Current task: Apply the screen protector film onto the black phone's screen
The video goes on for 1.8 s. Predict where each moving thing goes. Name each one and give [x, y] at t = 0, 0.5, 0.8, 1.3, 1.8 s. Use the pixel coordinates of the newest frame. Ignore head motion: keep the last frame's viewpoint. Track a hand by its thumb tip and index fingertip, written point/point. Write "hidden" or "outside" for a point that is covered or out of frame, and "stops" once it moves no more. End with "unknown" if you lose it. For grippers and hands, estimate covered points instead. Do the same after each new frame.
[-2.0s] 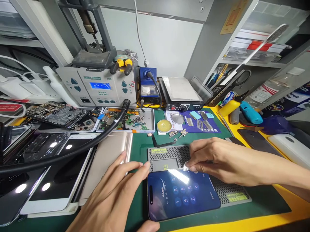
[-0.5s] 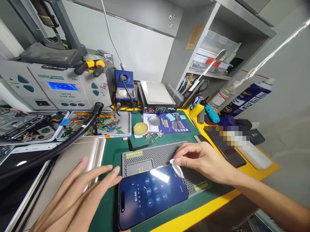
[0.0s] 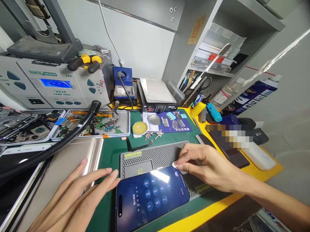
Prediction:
small white cleaning wipe: [176, 166] [140, 177] [114, 186] [131, 181] hidden
right hand: [177, 167]/[176, 172] [151, 173]/[139, 183] [119, 178]/[107, 191] [129, 177]/[128, 183] [115, 188]/[115, 205]

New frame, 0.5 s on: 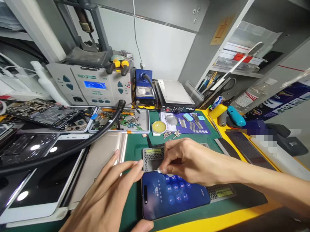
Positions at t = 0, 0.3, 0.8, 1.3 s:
small white cleaning wipe: [162, 171] [141, 176] [155, 174] hidden
left hand: [139, 204]/[142, 162] [138, 205]/[133, 159] stops
right hand: [173, 170]/[162, 177] [145, 170]/[136, 179] [154, 170]/[152, 175] [142, 177]/[141, 192]

